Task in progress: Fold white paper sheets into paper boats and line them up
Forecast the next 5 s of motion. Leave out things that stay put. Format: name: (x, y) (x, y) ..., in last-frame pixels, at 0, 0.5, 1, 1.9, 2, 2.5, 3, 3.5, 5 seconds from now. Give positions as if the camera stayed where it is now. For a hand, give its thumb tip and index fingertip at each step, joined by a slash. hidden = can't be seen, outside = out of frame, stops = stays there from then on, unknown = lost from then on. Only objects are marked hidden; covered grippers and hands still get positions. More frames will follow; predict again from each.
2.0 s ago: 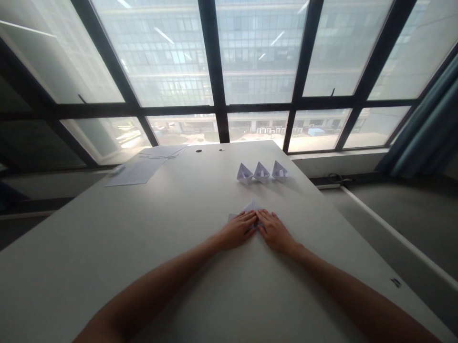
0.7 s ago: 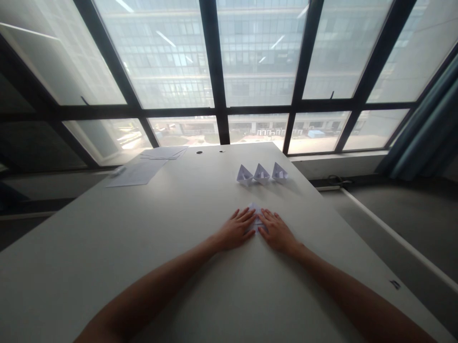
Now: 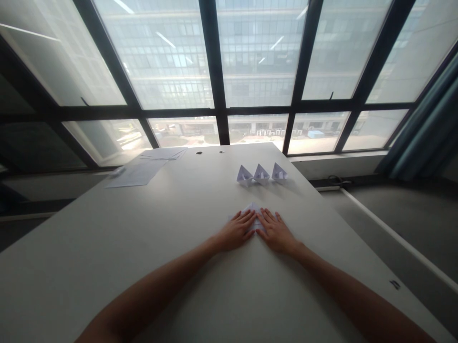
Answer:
left hand: (256, 232)/(259, 215) (255, 233)/(258, 215) (254, 233)/(257, 214) (235, 215)/(250, 207) (234, 219)/(251, 208) (255, 231)/(258, 215) stops
right hand: (257, 230)/(257, 214) (259, 231)/(257, 214) (259, 231)/(257, 213) (273, 216)/(262, 211) (275, 217)/(264, 212) (274, 222)/(265, 212) (259, 228)/(255, 215) (256, 229)/(256, 214) (263, 224)/(260, 213)

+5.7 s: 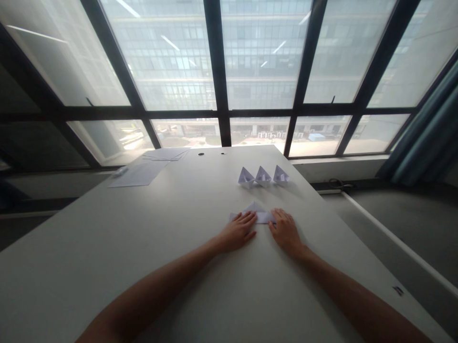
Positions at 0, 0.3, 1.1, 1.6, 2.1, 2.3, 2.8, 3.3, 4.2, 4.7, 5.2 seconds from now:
right hand: (271, 221)/(272, 211) (270, 220)/(270, 212) (270, 220)/(269, 213) (270, 220)/(270, 212) (271, 219)/(270, 212) (271, 219)/(270, 212) (271, 219)/(270, 212) (271, 219)/(270, 212) (276, 218)/(279, 209) (275, 220)/(274, 208) (279, 209)/(284, 205)

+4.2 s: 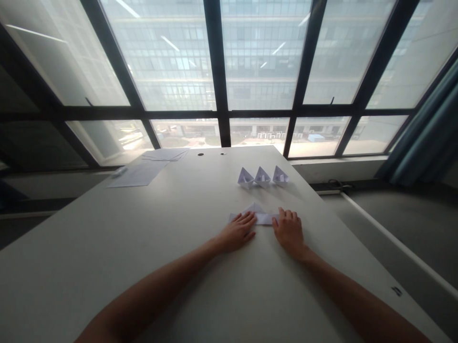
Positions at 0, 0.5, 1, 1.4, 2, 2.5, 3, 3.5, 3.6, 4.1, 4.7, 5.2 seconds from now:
right hand: (275, 219)/(278, 210) (274, 220)/(273, 208) (279, 210)/(283, 206) (275, 211)/(272, 215) (275, 212)/(274, 212) (276, 215)/(274, 216) (276, 216)/(274, 219) (275, 217)/(273, 212) (276, 217)/(274, 211) (274, 220)/(275, 214) (275, 221)/(275, 221) (273, 225)/(272, 216)

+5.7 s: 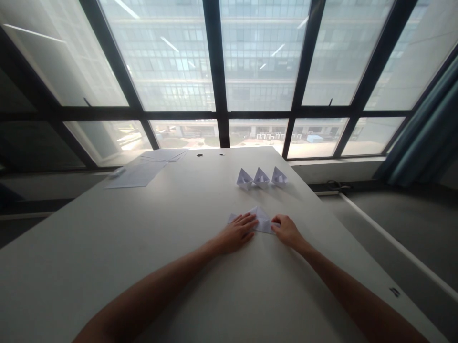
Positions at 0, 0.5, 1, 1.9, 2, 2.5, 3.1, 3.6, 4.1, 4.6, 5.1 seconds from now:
partly folded white paper: (258, 220) (259, 206) (258, 207) (259, 207) (259, 207) (259, 207) (260, 208) (259, 208) (260, 208) (261, 207) (258, 201)
left hand: (253, 234)/(261, 222) (242, 212)/(233, 196) (238, 206)/(235, 206) (241, 209)/(240, 210) (241, 208)/(240, 211) (242, 211)/(241, 217) (242, 211)/(241, 212) (239, 210)/(240, 207) (241, 207)/(240, 206) (244, 210)/(244, 214) (241, 208)/(241, 211)
right hand: (273, 225)/(271, 224) (275, 214)/(275, 214) (274, 214)/(274, 215) (276, 213)/(276, 213) (276, 213)/(276, 213) (276, 212)/(276, 213) (276, 212)/(277, 213) (276, 212)/(277, 213) (276, 212)/(277, 212) (277, 210)/(278, 209) (282, 207)/(288, 208)

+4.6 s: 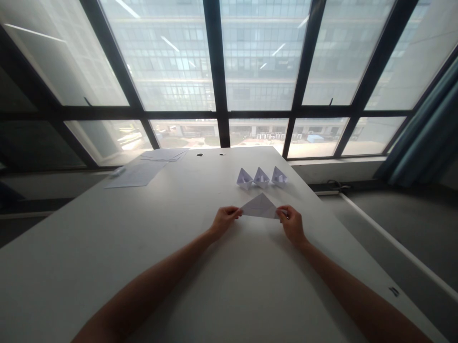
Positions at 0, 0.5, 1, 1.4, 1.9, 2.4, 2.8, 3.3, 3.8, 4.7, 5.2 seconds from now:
partly folded white paper: (260, 207) (258, 201) (258, 201) (258, 203) (259, 205) (260, 219) (261, 220) (258, 221) stops
left hand: (244, 210)/(244, 213) (241, 207)/(241, 211) (240, 207)/(241, 212) (241, 208)/(242, 212) (242, 211)/(242, 200) (247, 222)/(252, 222) (244, 227)/(258, 221) (248, 230)/(256, 221) (250, 230)/(258, 219) (253, 234)/(256, 215) unknown
right hand: (277, 210)/(278, 209) (281, 207)/(288, 208) (280, 209)/(280, 202) (279, 209)/(277, 207) (282, 208)/(281, 203) (283, 216)/(280, 212) (282, 216)/(282, 217) (266, 226)/(266, 219) (264, 224)/(269, 213) (262, 227)/(262, 215) unknown

